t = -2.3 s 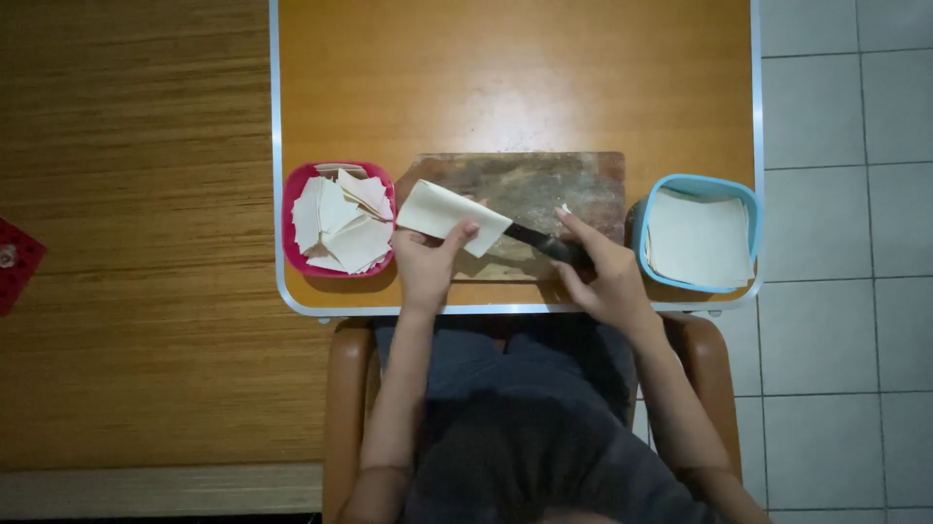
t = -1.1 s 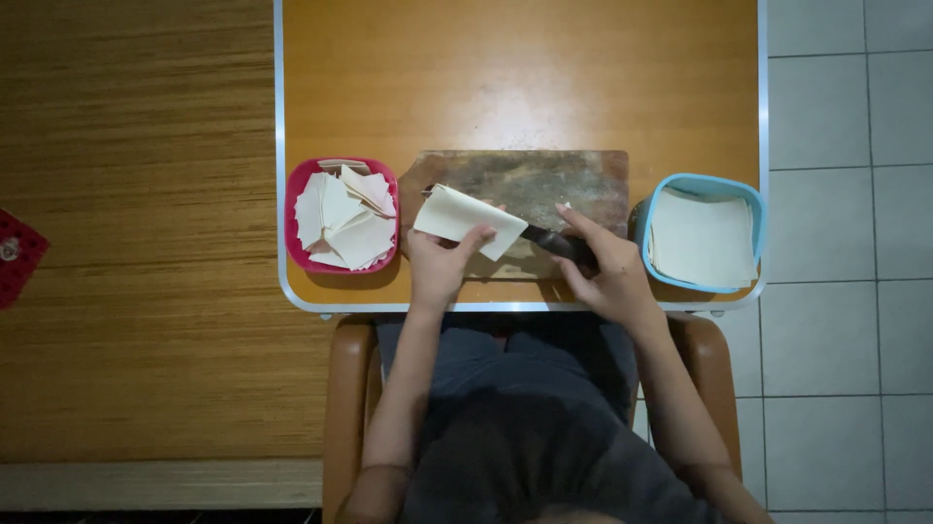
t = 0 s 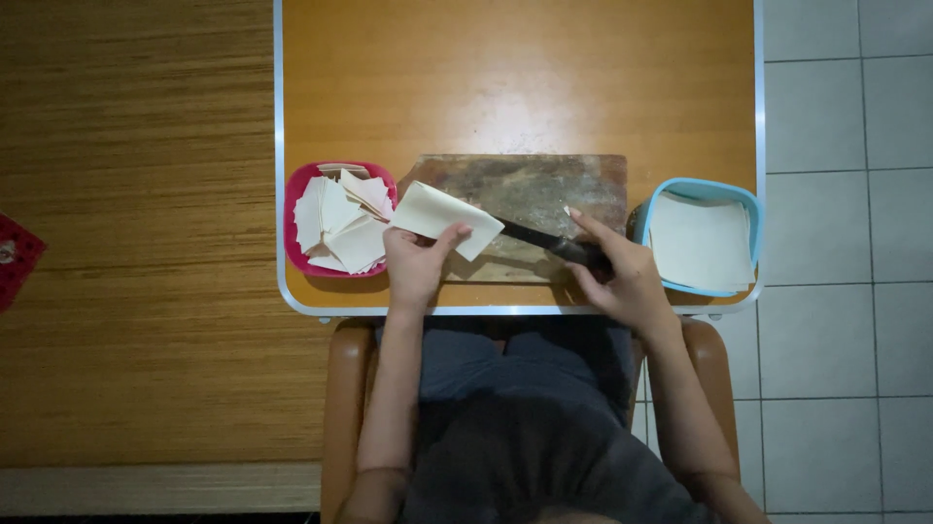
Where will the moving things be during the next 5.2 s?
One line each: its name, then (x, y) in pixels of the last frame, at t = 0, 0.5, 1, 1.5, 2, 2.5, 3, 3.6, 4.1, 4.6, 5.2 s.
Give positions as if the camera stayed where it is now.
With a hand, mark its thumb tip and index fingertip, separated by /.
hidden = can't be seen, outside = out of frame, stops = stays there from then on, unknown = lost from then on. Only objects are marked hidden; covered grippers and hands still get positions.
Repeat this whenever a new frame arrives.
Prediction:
black-handled kitchen knife: (531, 236) (528, 234) (528, 232) (525, 229) (525, 223) (523, 224) (526, 221) (528, 219) (535, 217) (536, 215) (530, 210)
pale dough wrapper sheet: (448, 218) (452, 219) (459, 219) (464, 217) (482, 217) (479, 219) (490, 221) (481, 217) (483, 220) (488, 224) (496, 226)
left hand: (470, 233)/(453, 218) (474, 233)/(455, 211) (481, 228)/(463, 211) (492, 222)/(471, 226) (502, 229)/(486, 223) (490, 229)/(480, 219) (503, 233)/(490, 229) (478, 229)/(467, 219) (484, 225)/(474, 213) (486, 229)/(476, 214) (502, 236)/(491, 220)
right hand: (571, 262)/(574, 209) (569, 263)/(572, 208) (568, 261)/(571, 207) (560, 256)/(567, 200) (558, 255)/(564, 200) (556, 253)/(561, 201) (559, 251)/(567, 196) (564, 251)/(574, 199) (571, 251)/(582, 196) (571, 251)/(583, 193) (562, 242)/(576, 187)

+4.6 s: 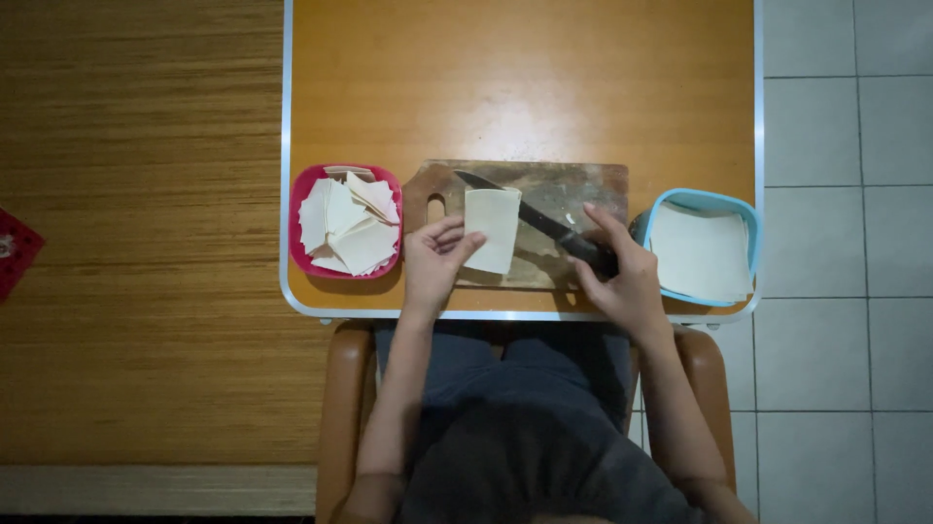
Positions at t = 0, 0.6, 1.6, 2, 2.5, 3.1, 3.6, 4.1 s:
black-handled kitchen knife: (541, 223) (535, 217) (562, 187) (540, 203) stops
pale dough wrapper sheet: (491, 230) (499, 233) (492, 229) (495, 231) (496, 229) (488, 225) (493, 230) (524, 221)
left hand: (489, 236)/(479, 220) (505, 242)/(495, 227) (490, 240)/(467, 203) (488, 241)/(475, 187) (493, 239)/(474, 195) (481, 239)/(453, 205) (484, 235)/(460, 211) (490, 237)/(496, 233)
right hand: (573, 258)/(586, 202) (564, 250)/(580, 196) (573, 238)/(598, 190) (555, 246)/(572, 214) (556, 241)/(570, 216) (482, 235)/(509, 186) (516, 221)/(518, 217) (550, 216)/(552, 217)

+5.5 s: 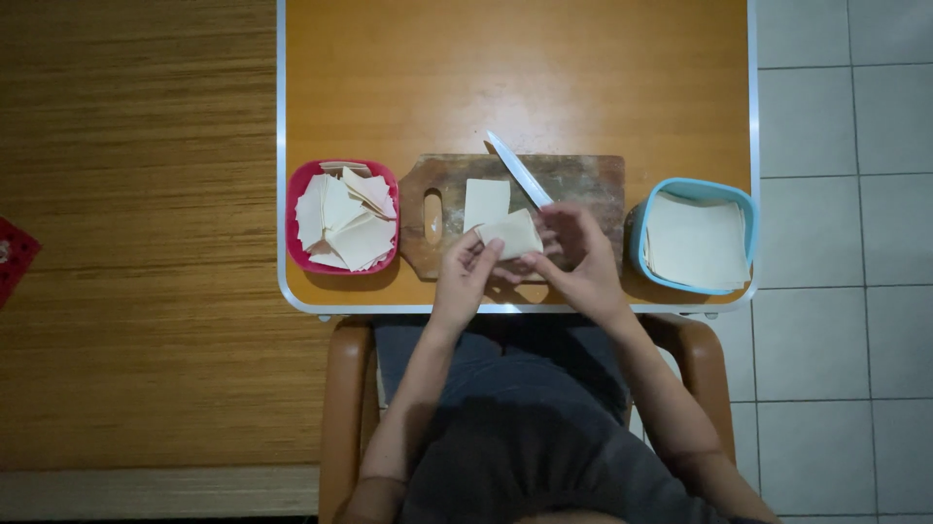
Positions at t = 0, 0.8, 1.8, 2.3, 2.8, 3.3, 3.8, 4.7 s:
black-handled kitchen knife: (538, 195) (538, 195) (538, 195) (538, 195) (533, 198) (547, 237) (551, 240) (530, 217)
pale dough wrapper sheet: (510, 236) (525, 227) (529, 230) (504, 221) (474, 197) (450, 177) (448, 181) (507, 212)
left hand: (497, 242)/(506, 226) (506, 240)/(504, 215) (511, 236)/(513, 227) (493, 225)/(498, 231) (467, 208)/(474, 214) (442, 190)/(455, 200) (441, 195)/(453, 203) (502, 221)/(500, 233)
right hand: (521, 257)/(540, 207) (535, 233)/(545, 208) (529, 234)/(535, 216) (557, 218)/(558, 201) (558, 230)/(573, 218) (592, 270)/(608, 247) (590, 268)/(605, 249) (556, 245)/(572, 227)

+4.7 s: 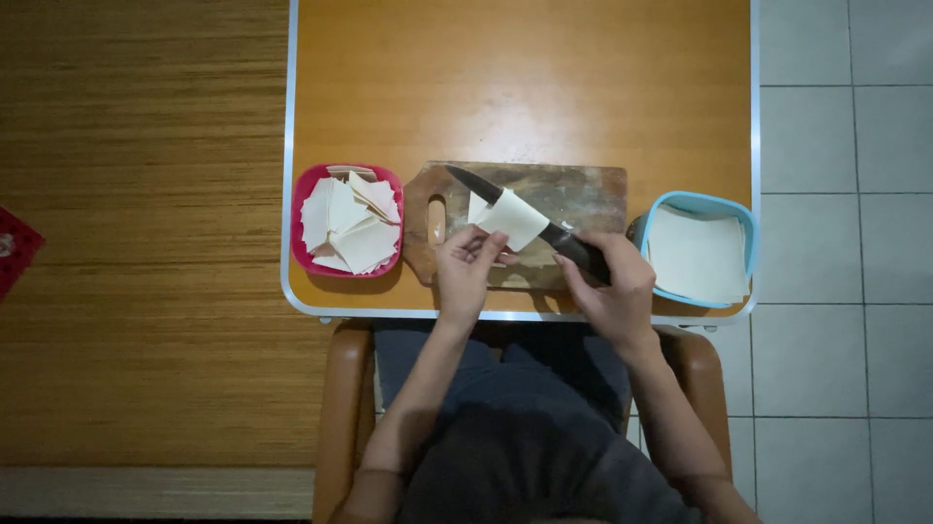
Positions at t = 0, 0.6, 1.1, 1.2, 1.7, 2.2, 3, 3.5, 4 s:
pale dough wrapper sheet: (512, 220) (485, 214) (478, 213) (489, 218) (507, 227) (511, 233) (497, 226) (506, 230) (517, 232)
left hand: (507, 228)/(504, 240) (479, 228)/(481, 229) (473, 226)/(475, 229) (485, 231)/(487, 231) (503, 238)/(501, 239) (510, 245)/(510, 248) (497, 239)/(497, 243) (503, 243)/(501, 242) (513, 247)/(513, 251)
right hand: (560, 254)/(576, 237) (570, 258)/(586, 239) (582, 256)/(597, 236) (573, 255)/(592, 233) (574, 254)/(589, 234) (572, 252)/(582, 231) (576, 250)/(590, 229) (577, 249)/(589, 229) (582, 246)/(593, 228)

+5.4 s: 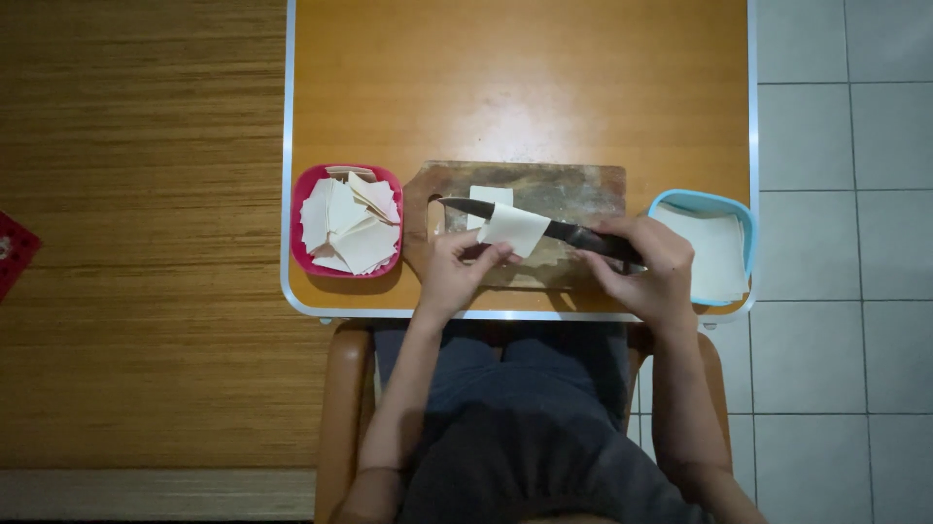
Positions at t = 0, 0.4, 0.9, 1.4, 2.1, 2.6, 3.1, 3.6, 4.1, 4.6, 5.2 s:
black-handled kitchen knife: (545, 227) (547, 228) (551, 229) (554, 227) (571, 229) (593, 217) (532, 197) (542, 187) stops
pale dough wrapper sheet: (513, 230) (515, 231) (516, 232) (517, 233) (503, 232) (504, 235) (477, 244) (336, 234) (277, 220) hidden hidden
left hand: (513, 246)/(512, 253) (511, 248)/(510, 257) (508, 246)/(508, 258) (508, 247)/(507, 256) (492, 243)/(488, 256) (495, 249)/(489, 264) (470, 259)/(466, 263) (328, 258)/(325, 264) (261, 240)/(256, 237) (357, 184)/(358, 193) (388, 203)/(403, 197)
right hand: (583, 247)/(594, 227) (585, 247)/(598, 228) (585, 246)/(596, 226) (588, 241)/(601, 223) (600, 246)/(613, 228) (614, 239)/(635, 224) (545, 228)/(560, 214) (553, 217)/(569, 211) stops

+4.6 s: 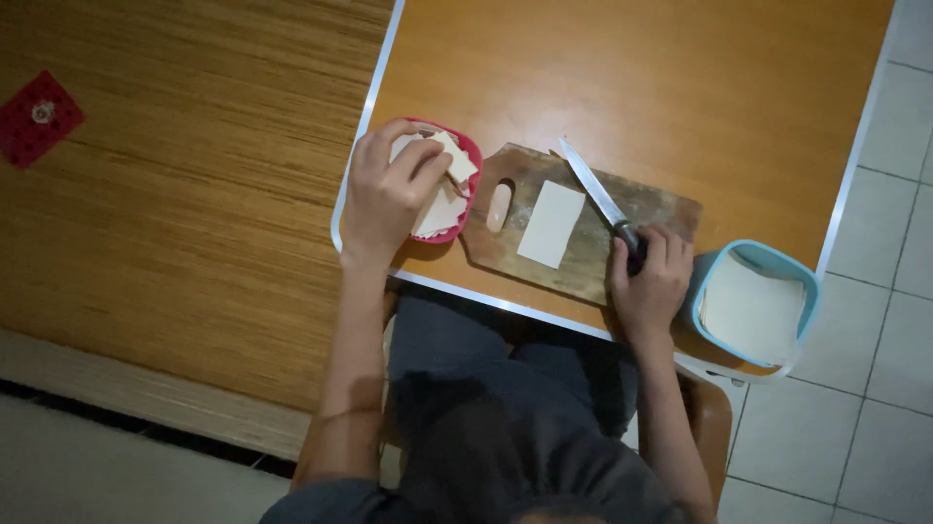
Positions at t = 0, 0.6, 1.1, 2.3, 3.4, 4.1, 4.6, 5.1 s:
pale dough wrapper sheet: (551, 223) (551, 223) (551, 223) (575, 224) (609, 248) (615, 242) stops
left hand: (447, 149)/(445, 158) (470, 176)/(485, 173) (560, 215)/(556, 178) (573, 200)/(573, 181) (589, 234)/(601, 224) (584, 242)/(587, 225) (581, 246)/(586, 227) (589, 255)/(589, 246)
right hand: (619, 236)/(639, 235) (621, 238)/(639, 235) (629, 243)/(644, 230) (586, 276)/(594, 243) (602, 247)/(606, 244) (610, 255)/(655, 217) stops

